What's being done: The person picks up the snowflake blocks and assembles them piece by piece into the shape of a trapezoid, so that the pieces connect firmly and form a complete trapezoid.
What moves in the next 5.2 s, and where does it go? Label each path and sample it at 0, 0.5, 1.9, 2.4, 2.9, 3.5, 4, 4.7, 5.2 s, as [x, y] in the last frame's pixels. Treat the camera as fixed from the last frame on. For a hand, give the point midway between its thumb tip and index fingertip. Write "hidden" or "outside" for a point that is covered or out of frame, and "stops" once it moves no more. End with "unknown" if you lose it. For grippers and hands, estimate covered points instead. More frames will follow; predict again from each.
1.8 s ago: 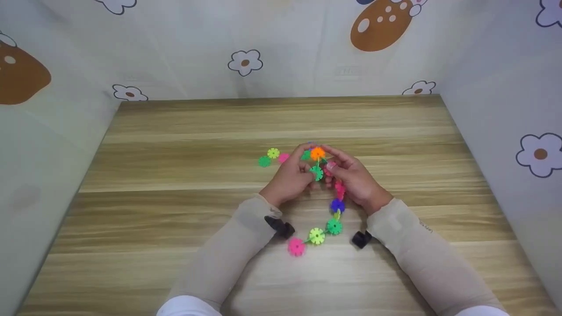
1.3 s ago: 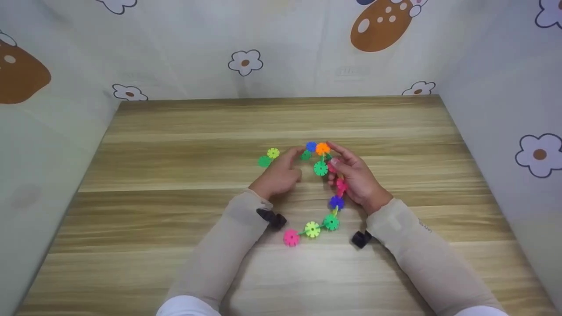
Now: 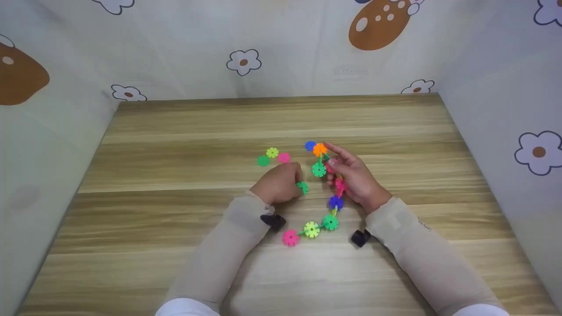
green snowflake block: [302, 187] [309, 183] [316, 178] stops
left hand: [296, 191] [302, 187] [309, 185] [312, 187] [314, 180] [313, 188] [315, 180] stops

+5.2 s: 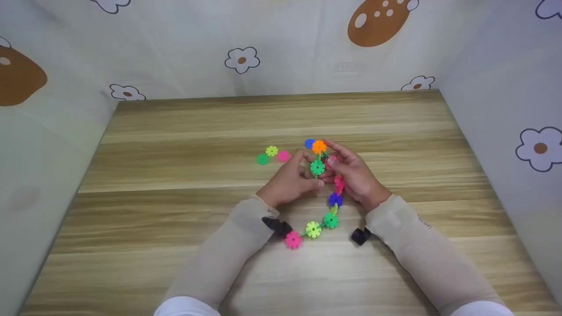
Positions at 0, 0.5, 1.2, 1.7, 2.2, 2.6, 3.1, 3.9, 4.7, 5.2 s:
blue snowflake block: [308, 143] [308, 143] [308, 143] [308, 143] [308, 143] [308, 143] [308, 143] [307, 158] [307, 181] [307, 186]
left hand: [316, 175] [319, 172] [319, 174] [320, 174] [319, 173] [318, 174] [309, 162] [299, 163] [300, 186] [300, 189]

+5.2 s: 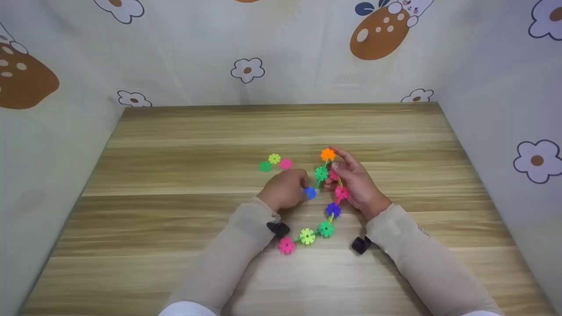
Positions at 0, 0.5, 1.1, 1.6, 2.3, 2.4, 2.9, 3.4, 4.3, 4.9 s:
blue snowflake block: [309, 193] [316, 208] [309, 202] [310, 200] [314, 195] [314, 194] [316, 193] stops
left hand: [302, 196] [305, 203] [305, 205] [305, 201] [309, 190] [309, 189] [316, 179] stops

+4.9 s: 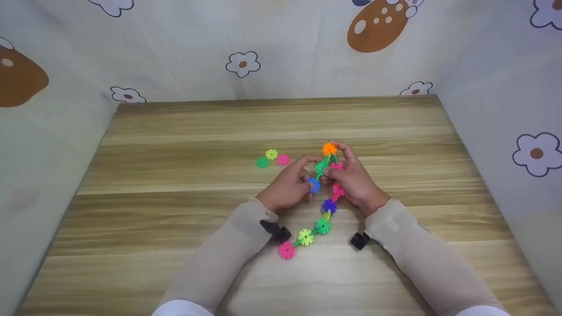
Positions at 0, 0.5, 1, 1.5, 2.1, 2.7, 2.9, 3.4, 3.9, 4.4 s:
pink snowflake block: [282, 159] [282, 159] [291, 176] [294, 194] [306, 187] [308, 184] [308, 185] stops
left hand: [314, 175] [284, 156] [291, 175] [287, 195] [300, 192] [303, 192] [305, 192] [315, 184] [316, 185] [308, 174]

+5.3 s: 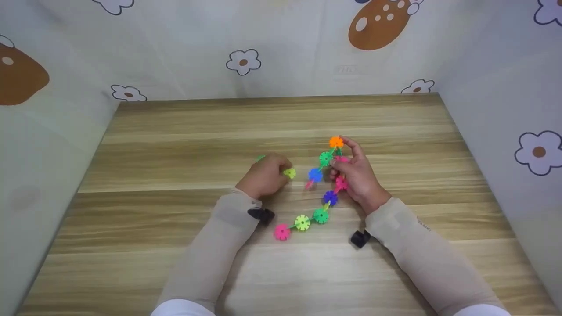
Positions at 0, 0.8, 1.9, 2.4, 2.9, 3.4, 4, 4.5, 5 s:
yellow snowflake block: [290, 173] [300, 190] [303, 190] [303, 188] [302, 187] [303, 192] [305, 190] [300, 183] [299, 183]
green snowflake block: [260, 159] [260, 159] [260, 159] [260, 159] [260, 159] [260, 159] [260, 159] [260, 159] [271, 170]
left hand: [285, 174] [296, 190] [306, 179] [307, 177] [307, 179] [307, 182] [308, 180] [267, 155] [267, 173]

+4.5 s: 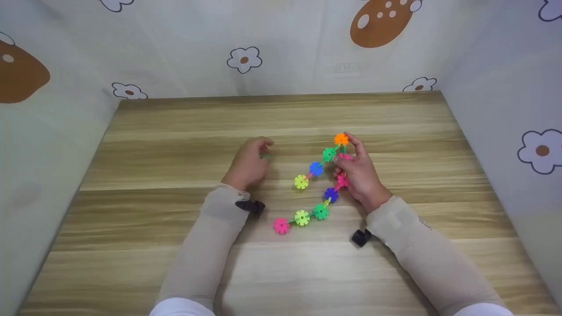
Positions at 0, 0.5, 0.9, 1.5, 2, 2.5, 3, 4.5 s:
green snowflake block: [264, 156] [272, 168] [292, 185] [295, 183] [294, 182] [295, 180] stops
left hand: [268, 154] [268, 171] [283, 189] [286, 190] [287, 188] [300, 181] stops

